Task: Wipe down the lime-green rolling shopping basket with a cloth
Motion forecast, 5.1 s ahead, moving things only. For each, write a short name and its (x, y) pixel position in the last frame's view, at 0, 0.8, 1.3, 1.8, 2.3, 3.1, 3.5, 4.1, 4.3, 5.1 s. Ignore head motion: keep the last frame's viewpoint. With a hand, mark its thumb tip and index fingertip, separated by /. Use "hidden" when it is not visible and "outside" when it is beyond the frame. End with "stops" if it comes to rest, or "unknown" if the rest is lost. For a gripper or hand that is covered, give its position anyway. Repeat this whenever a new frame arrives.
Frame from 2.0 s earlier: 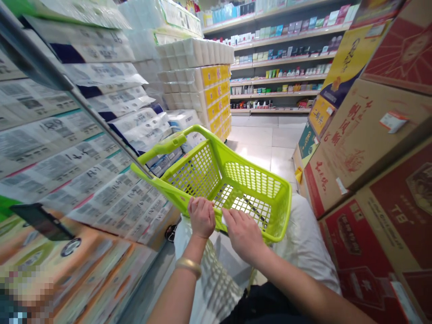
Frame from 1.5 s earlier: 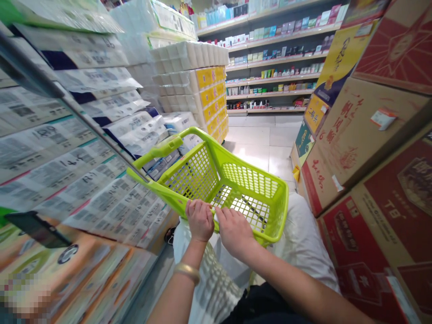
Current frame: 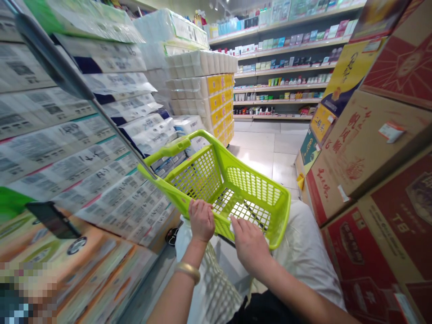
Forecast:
lime-green rolling shopping basket: (219, 188) (219, 190) (217, 189) (215, 186) (215, 186) (218, 178) (223, 179) (220, 180) stops
small white cloth: (233, 225) (224, 222) (245, 238) (223, 225) (223, 228) (228, 230) (239, 229) (236, 235) (256, 217) (256, 218)
left hand: (209, 209)/(214, 209) (207, 209)/(213, 211) (205, 207)/(210, 209) (202, 206)/(207, 209) (201, 205)/(206, 209) (207, 197)/(212, 193) (224, 203)/(228, 211) (225, 211)/(229, 215) (225, 211)/(229, 216) (224, 215)/(227, 220)
right hand: (239, 233)/(230, 218) (233, 231)/(224, 217) (252, 244)/(241, 227) (232, 233)/(222, 218) (230, 238)/(222, 221) (233, 237)/(226, 218) (245, 233)/(233, 221) (241, 241)/(230, 228) (259, 222)/(248, 216) (259, 224)/(247, 215)

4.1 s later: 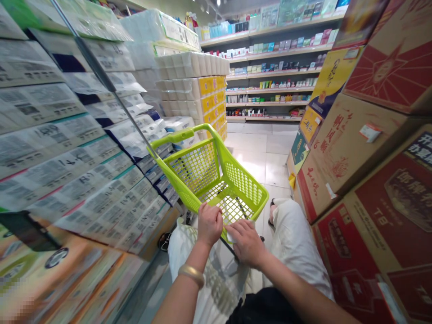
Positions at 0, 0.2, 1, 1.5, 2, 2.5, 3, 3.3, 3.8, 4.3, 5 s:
small white cloth: (230, 236) (249, 218) (249, 218) (252, 217) (236, 235) (234, 233) (252, 213) (231, 238) (250, 216) (256, 214) (239, 241)
left hand: (219, 212)/(223, 217) (219, 213)/(223, 217) (218, 216)/(221, 221) (216, 217)/(220, 222) (215, 217)/(219, 223) (216, 216)/(220, 222) (217, 216)/(221, 221) (215, 216)/(220, 222) (215, 217)/(219, 222) (214, 219)/(217, 225) (203, 220)/(211, 215)
right hand: (235, 242)/(224, 229) (252, 222)/(242, 216) (253, 224)/(241, 216) (254, 219)/(243, 214) (242, 236)/(229, 228) (239, 236)/(228, 225) (257, 214)/(246, 209) (236, 239)/(224, 228) (254, 220)/(243, 213) (260, 215)/(249, 212) (245, 246)/(232, 230)

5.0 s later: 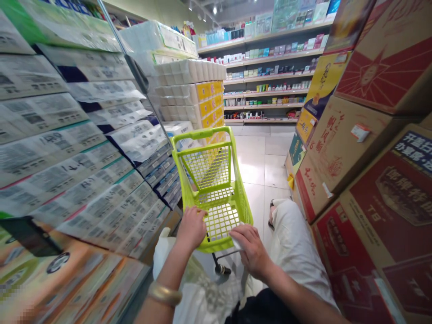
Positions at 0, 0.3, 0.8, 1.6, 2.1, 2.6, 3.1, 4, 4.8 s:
small white cloth: (237, 241) (241, 232) (238, 218) (237, 228) (239, 221) (238, 206) (237, 198) (238, 223) (237, 229)
left hand: (202, 222)/(210, 217) (230, 230)/(235, 229) (225, 231)/(230, 229) (224, 237)/(228, 235) (226, 234)/(230, 232) (226, 235)/(229, 235) (226, 237)/(229, 237) (226, 237)/(227, 239) (224, 238)/(226, 240)
right hand: (243, 246)/(231, 231) (240, 239)/(240, 218) (234, 226)/(231, 210) (236, 231)/(239, 212) (236, 223)/(237, 205) (235, 207)/(237, 193) (234, 202)/(234, 187) (235, 221)/(236, 204) (234, 229)/(233, 211)

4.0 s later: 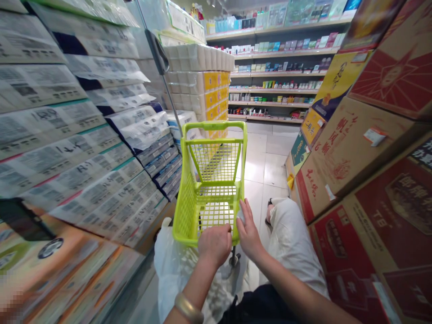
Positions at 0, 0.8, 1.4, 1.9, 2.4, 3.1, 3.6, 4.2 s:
small white cloth: (240, 220) (239, 225) (240, 221) (241, 210) (241, 196) (244, 198) (244, 196) (247, 199)
left hand: (227, 232)/(228, 234) (225, 233)/(227, 235) (225, 233)/(227, 236) (226, 232)/(226, 236) (227, 233)/(227, 238) (230, 233)/(231, 237) (231, 233)/(231, 238) (234, 237)/(235, 241)
right hand: (238, 218)/(239, 200) (236, 225)/(236, 207) (237, 222)/(235, 204) (238, 214)/(237, 197) (238, 198)/(238, 185) (241, 201)/(241, 187) (241, 200)/(240, 185) (244, 204)/(241, 189)

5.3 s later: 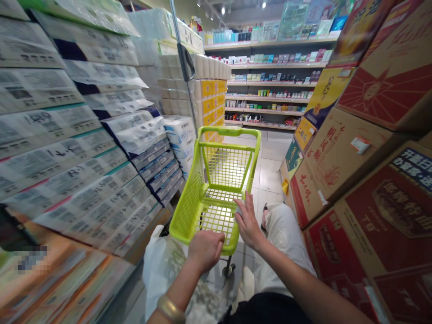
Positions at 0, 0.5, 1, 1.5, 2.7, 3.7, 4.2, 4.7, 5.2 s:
small white cloth: (240, 211) hidden hidden hidden (224, 217) hidden hidden hidden (237, 200)
left hand: (220, 242)/(220, 246) (207, 237)/(210, 237) (215, 225)/(217, 230) (212, 224)/(213, 232) (213, 221)/(213, 229) (211, 222)/(213, 229) stops
right hand: (238, 212)/(233, 200) (226, 217)/(230, 219) (228, 210)/(232, 213) (219, 218)/(224, 222) (220, 217)/(224, 220) (222, 213)/(225, 218) (235, 197)/(237, 202) (241, 191)/(243, 195) (234, 200)/(237, 203)

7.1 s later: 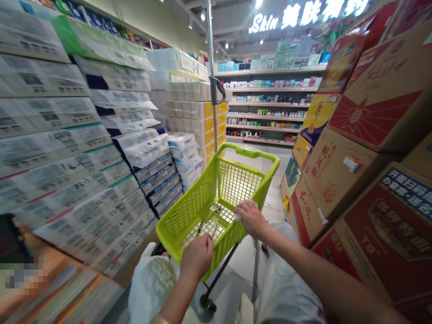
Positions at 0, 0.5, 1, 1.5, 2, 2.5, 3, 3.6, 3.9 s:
small white cloth: (238, 216) (238, 214) (239, 216) (234, 221) (233, 224) (229, 230) (227, 232) (226, 232) (248, 206)
right hand: (239, 217)/(232, 216) (237, 216)/(233, 216) (238, 215)/(234, 215) (235, 221)/(232, 221) (235, 221)/(232, 222) (226, 235)/(223, 234) (224, 236)/(222, 235) (223, 238)/(220, 237) (248, 205)/(244, 206)

